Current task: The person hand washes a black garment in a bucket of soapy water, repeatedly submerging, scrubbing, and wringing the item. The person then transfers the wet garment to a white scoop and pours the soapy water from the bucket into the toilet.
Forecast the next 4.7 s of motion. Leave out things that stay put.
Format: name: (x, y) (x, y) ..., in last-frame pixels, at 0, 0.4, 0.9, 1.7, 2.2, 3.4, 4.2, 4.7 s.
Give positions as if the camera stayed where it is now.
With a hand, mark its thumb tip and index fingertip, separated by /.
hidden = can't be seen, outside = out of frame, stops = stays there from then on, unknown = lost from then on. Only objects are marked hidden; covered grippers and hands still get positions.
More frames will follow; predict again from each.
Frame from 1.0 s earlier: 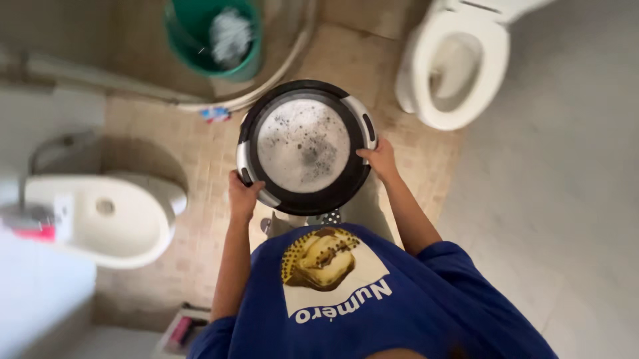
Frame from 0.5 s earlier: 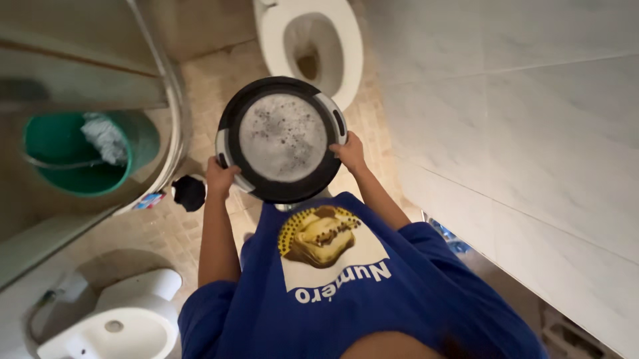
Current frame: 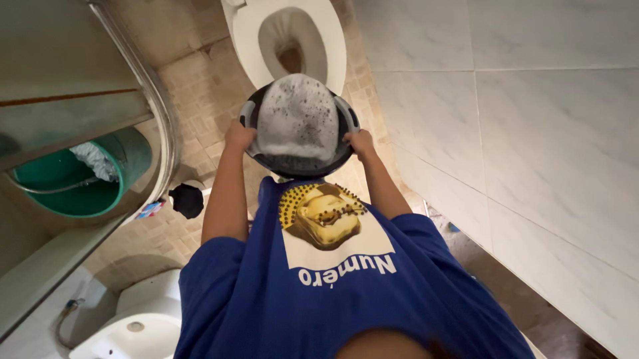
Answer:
black plastic basin with grey handles: (299, 130) (297, 127) (299, 125) (318, 117) (325, 111) (168, 230) (153, 313) (146, 294)
left hand: (254, 131)/(239, 124) (251, 119)/(244, 114) (250, 108)/(246, 110) (265, 115)/(261, 123) (274, 118)/(271, 119) (193, 270)/(190, 270) (189, 324)/(189, 326) (188, 300)/(192, 302)
right hand: (344, 136)/(348, 138) (343, 126)/(345, 130) (351, 109)/(349, 114) (374, 56)/(368, 64) (388, 86)/(381, 87) (188, 177)/(180, 166) (155, 283)/(147, 284) (85, 224)/(82, 227)

